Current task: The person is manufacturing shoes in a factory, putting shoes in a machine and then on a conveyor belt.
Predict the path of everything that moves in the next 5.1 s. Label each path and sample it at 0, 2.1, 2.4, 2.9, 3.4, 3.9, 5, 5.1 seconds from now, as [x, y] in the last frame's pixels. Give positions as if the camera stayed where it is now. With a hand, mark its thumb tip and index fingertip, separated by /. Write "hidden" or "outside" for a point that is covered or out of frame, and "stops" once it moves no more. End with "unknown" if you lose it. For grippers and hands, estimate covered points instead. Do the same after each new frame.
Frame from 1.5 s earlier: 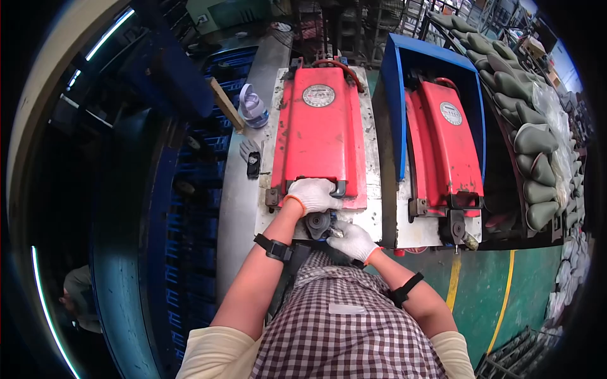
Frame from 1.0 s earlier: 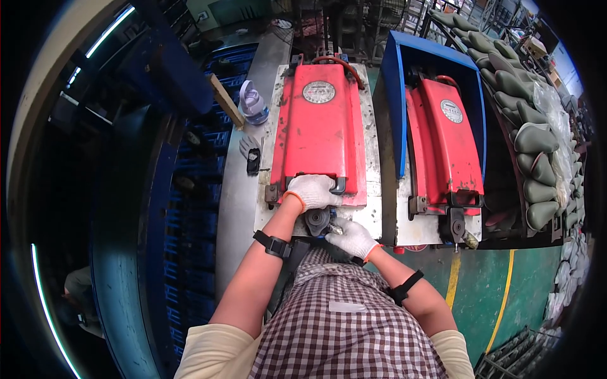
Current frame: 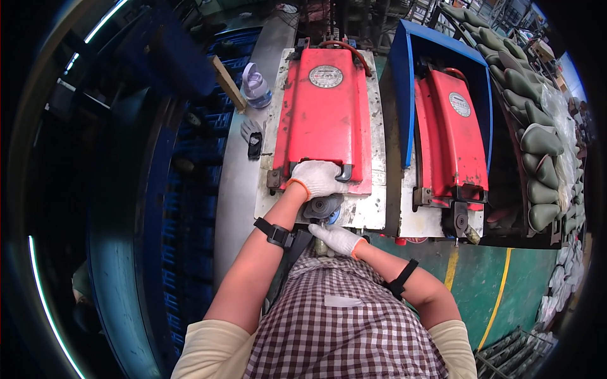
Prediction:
red press lid: [323, 116] [318, 69] stops
metal latch with brass-colored lever: [322, 214] [293, 234] stops
black leather shoe on last: hidden [317, 187] [303, 203] [292, 211] [308, 215] [329, 224] [333, 231] [333, 231]
left hand: [345, 191]/[332, 181] [281, 159]/[307, 161] [269, 177]/[287, 175] [252, 189]/[272, 182] [267, 204]/[266, 171] [281, 203]/[295, 177] [283, 188]/[302, 193] [282, 188]/[301, 193]
right hand: [309, 226]/[315, 237] [371, 196]/[350, 184] [348, 195]/[329, 195] [335, 201]/[319, 198] [361, 214]/[340, 212] [375, 219]/[355, 219] [376, 228]/[358, 228] [377, 227]/[359, 228]

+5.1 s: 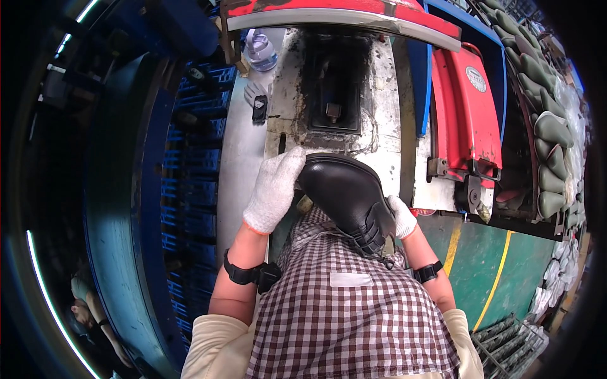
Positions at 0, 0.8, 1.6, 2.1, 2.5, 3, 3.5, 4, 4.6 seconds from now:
red press lid: [340, 11] [340, 11] hidden hidden hidden hidden hidden [385, 26] [334, 75]
black leather shoe on last: [348, 199] [244, 164] [182, 147] [184, 160] [184, 160] [184, 160] hidden hidden hidden
black leather shoe on last: hidden hidden hidden hidden [190, 256] [211, 220] [328, 77] [338, 68] hidden
left hand: [296, 149]/[316, 156] [232, 193]/[251, 170] [185, 158]/[188, 159] [178, 214]/[171, 232] [179, 248]/[185, 246] [201, 244]/[213, 228] [241, 117]/[218, 95] outside [380, 71]/[363, 75]
right hand: [389, 196]/[370, 197] [286, 157]/[270, 170] [301, 179]/[297, 169] [307, 179]/[305, 170] [308, 178]/[304, 170] [278, 195]/[277, 180] [318, 95]/[333, 72] [321, 99]/[337, 79] [364, 207]/[363, 204]

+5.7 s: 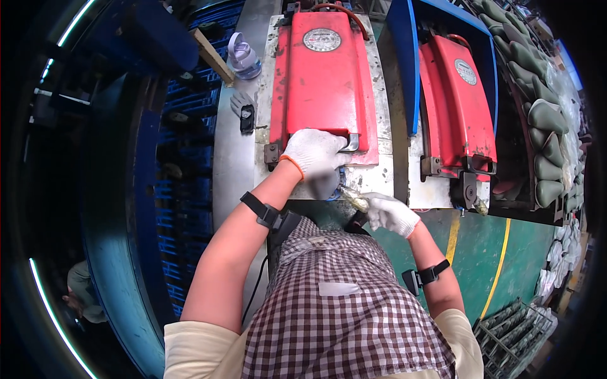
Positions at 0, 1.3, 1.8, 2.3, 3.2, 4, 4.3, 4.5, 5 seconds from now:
red press lid: [458, 106] [449, 104] [503, 108] [494, 60] stops
black leather shoe on last: hidden hidden hidden [470, 146] [365, 194] [376, 196] [376, 198] [380, 199] [376, 149]
left hand: [348, 158]/[333, 152] [461, 185]/[478, 175] [528, 121]/[538, 113] [492, 48]/[480, 30] [306, 132]/[343, 125] [332, 134]/[369, 132] [338, 137]/[365, 137] [336, 132]/[367, 134] [323, 141]/[325, 113]
right hand: [374, 198]/[361, 202] [442, 215]/[447, 220] [451, 138]/[467, 126] [477, 132]/[473, 126] [402, 204]/[378, 203] [386, 208]/[370, 203] [391, 204]/[373, 200] [383, 209]/[365, 214] [418, 159]/[378, 162]

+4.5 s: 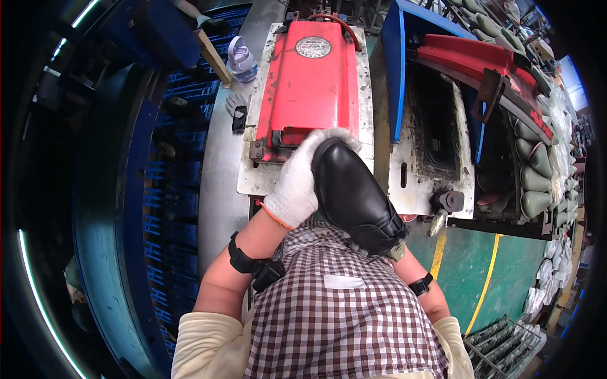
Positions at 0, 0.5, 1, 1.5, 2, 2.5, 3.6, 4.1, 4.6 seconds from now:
black leather shoe on last: [356, 197] [355, 147] [332, 150] [303, 145] [266, 156] [214, 190] [168, 173] stops
left hand: [313, 128]/[344, 132] [301, 135]/[306, 111] [294, 146]/[304, 125] [300, 171]/[304, 143] [262, 177]/[272, 162] [209, 196]/[221, 187] [180, 190]/[165, 190] [237, 182]/[230, 166] [273, 166]/[274, 148]
right hand: [363, 212]/[345, 216] [393, 157]/[352, 158] [374, 155]/[335, 155] [353, 157]/[332, 138] [309, 157]/[292, 151] [240, 201]/[241, 170] [313, 187]/[307, 171] [323, 191]/[338, 175] [329, 193]/[336, 181]

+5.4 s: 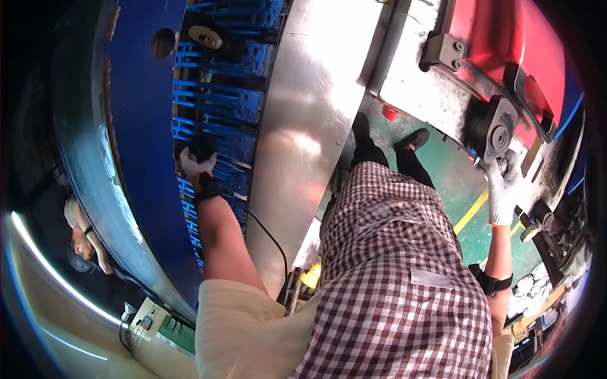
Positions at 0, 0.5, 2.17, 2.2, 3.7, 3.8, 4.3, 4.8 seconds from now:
metal latch with brass-colored lever: [498, 135] [492, 131] [520, 177] stops
black leather shoe on last: [202, 148] [340, 131] [577, 144] [578, 145] hidden hidden hidden hidden
left hand: [184, 147]/[192, 141] [336, 194]/[357, 136] unknown
right hand: [489, 158]/[496, 153] [496, 163]/[503, 148] [562, 152]/[576, 148] [562, 150]/[576, 146] [537, 236]/[535, 225] [534, 234]/[532, 224] [545, 219]/[546, 216] [547, 216]/[546, 213]

